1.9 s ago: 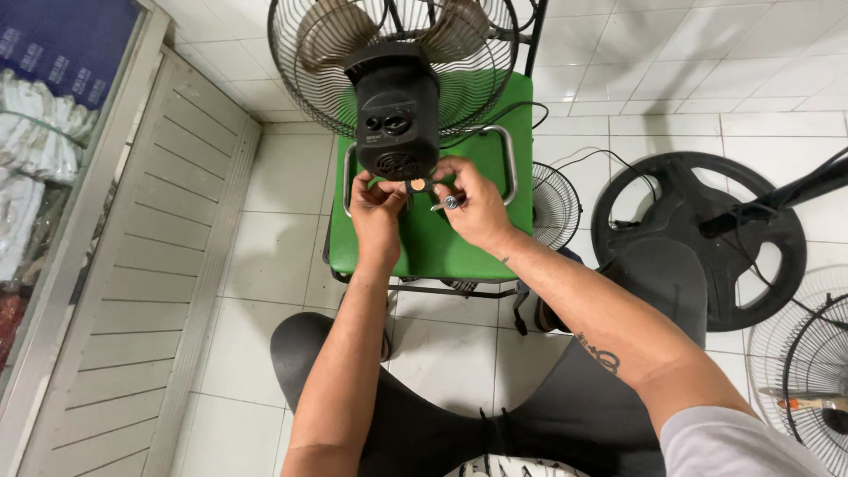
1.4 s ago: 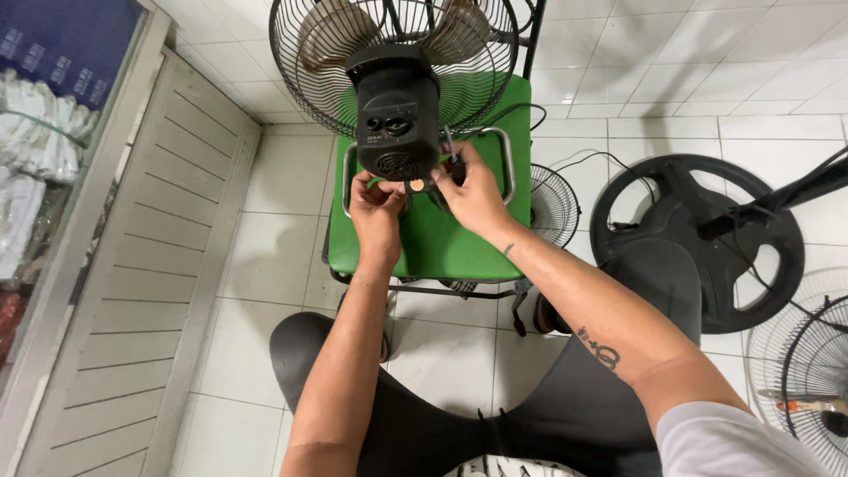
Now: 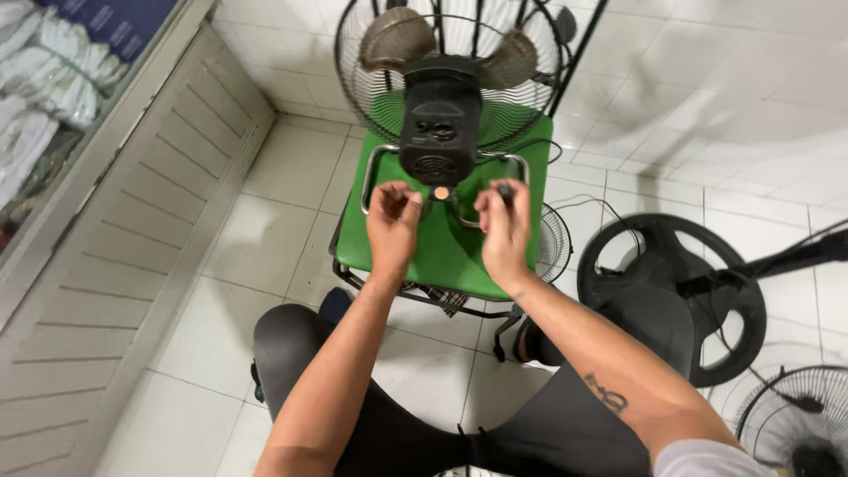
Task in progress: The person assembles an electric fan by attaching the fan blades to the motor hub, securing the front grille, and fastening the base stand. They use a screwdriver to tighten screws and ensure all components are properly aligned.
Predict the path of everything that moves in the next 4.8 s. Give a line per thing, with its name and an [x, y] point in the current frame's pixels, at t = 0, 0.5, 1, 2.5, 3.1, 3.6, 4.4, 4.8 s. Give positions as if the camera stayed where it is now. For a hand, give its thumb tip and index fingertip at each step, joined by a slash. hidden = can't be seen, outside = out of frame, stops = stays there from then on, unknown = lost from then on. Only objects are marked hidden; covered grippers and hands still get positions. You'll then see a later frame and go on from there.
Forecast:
black table fan with metal stand: [443, 90] [443, 90] [462, 66] stops
black-handled screwdriver: [504, 193] [401, 218] [400, 197] [429, 183] [436, 176] [439, 181] [434, 179] [426, 194]
left hand: [419, 197]/[410, 189] [399, 206]/[410, 208] [401, 213]/[395, 187] [423, 192]/[425, 180] [430, 191]/[421, 181] [437, 187]/[429, 196] [418, 203]/[418, 188] [437, 185]/[434, 201]
right hand: [492, 199]/[491, 193] [424, 232]/[439, 211] [467, 184]/[473, 165] [490, 171]/[489, 165] stops

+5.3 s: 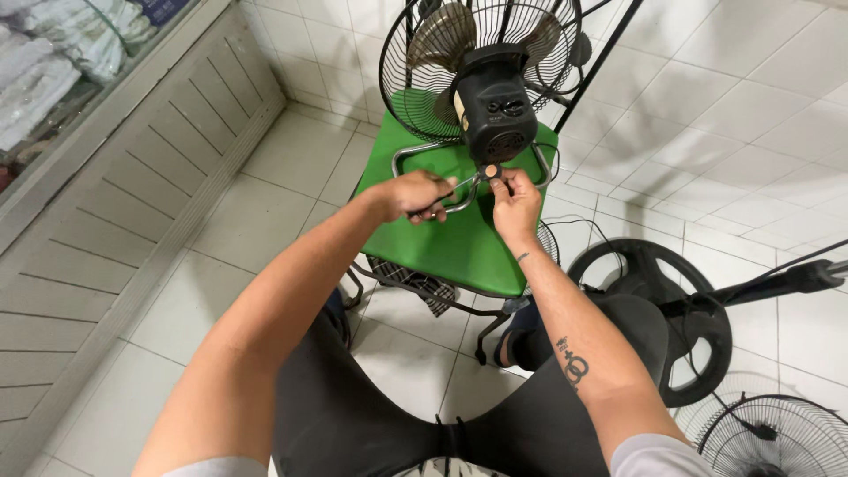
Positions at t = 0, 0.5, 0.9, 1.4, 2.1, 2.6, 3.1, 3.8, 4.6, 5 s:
black table fan with metal stand: [488, 82] [488, 82] [488, 82] [488, 82] [488, 82] [488, 82] [488, 82] [488, 82] [469, 84] [452, 66]
black-handled screwdriver: [444, 193] [455, 181] [453, 179] [459, 177] [450, 181] [451, 180] [445, 200] [536, 195] [511, 133] [515, 97]
left hand: [454, 185]/[447, 195] [452, 193]/[445, 182] [456, 177]/[443, 192] [455, 187]/[438, 176] [447, 186]/[442, 194] [452, 190]/[439, 183] [447, 206]/[455, 210] [453, 180]/[441, 158] [383, 82]/[386, 79] [446, 158]/[441, 123]
right hand: [494, 178]/[495, 174] [497, 176]/[498, 171] [494, 177]/[495, 170] [495, 176]/[494, 172] [491, 177]/[491, 170] [490, 177]/[492, 171] [485, 190]/[487, 174] [517, 185]/[518, 180] [467, 131]/[534, 96] [509, 60]/[504, 13]

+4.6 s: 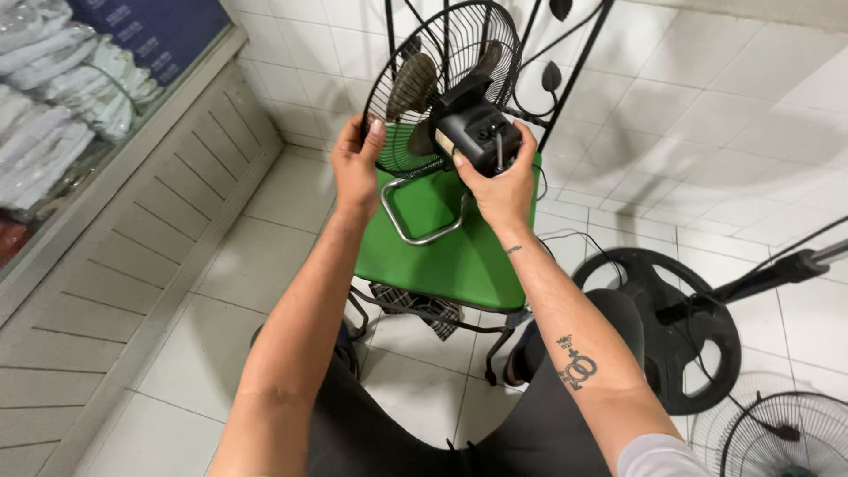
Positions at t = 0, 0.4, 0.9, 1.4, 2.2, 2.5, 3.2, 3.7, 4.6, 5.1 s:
black table fan with metal stand: [457, 117] [437, 103] [432, 136] [449, 152] [457, 133] [453, 138] [454, 128] stops
black-handled screwdriver: [500, 158] [500, 125] [501, 85] [528, 239] [556, 130] [594, 177] hidden hidden [806, 186] [817, 108]
black wire front fan grille: [541, 268] [541, 268] [541, 268] [541, 268] [541, 268] [541, 268] [541, 268] [598, 188] [643, 251] [611, 206]
left hand: [379, 122]/[382, 119] [439, 186]/[432, 155] [522, 205]/[506, 173] [402, 180]/[387, 153] [361, 146]/[356, 112] [372, 163]/[349, 131] [483, 247]/[492, 240] [523, 251]/[533, 245] [594, 307]/[598, 297] [503, 215]/[513, 200]
right hand: [458, 160]/[518, 123] [490, 94]/[482, 53] [480, 70]/[469, 72] [497, 229]/[530, 167] [540, 125]/[544, 89] [578, 159]/[584, 142] [535, 301]/[536, 310] [552, 283]/[557, 292] [759, 210]/[779, 185] [761, 106]/[793, 90]

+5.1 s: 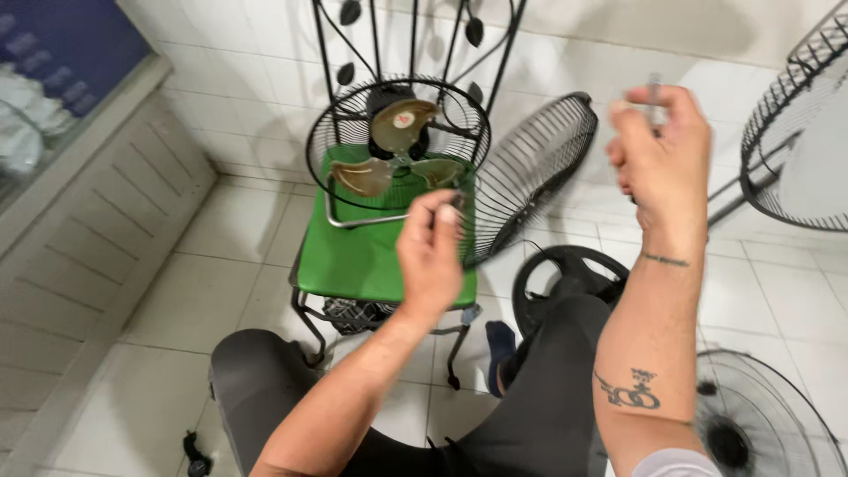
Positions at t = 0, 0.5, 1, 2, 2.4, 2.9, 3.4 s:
black-handled screwdriver: [655, 113] [575, 160] [518, 194] [498, 227] [521, 189] [510, 115] [516, 107]
black wire front fan grille: [530, 183] [437, 198] [414, 237] [358, 152] [381, 158] [375, 173] [384, 175]
left hand: [450, 209]/[457, 197] [319, 175]/[333, 176] [320, 191]/[333, 199] [231, 204]/[261, 204] [273, 195]/[277, 188] [310, 154]/[277, 119] [259, 148]/[282, 179]
right hand: [621, 113]/[639, 102] [545, 176]/[533, 181] [491, 183]/[487, 193] [494, 206]/[479, 203] [516, 173]/[502, 184] [475, 115]/[471, 126] [483, 93]/[489, 79]

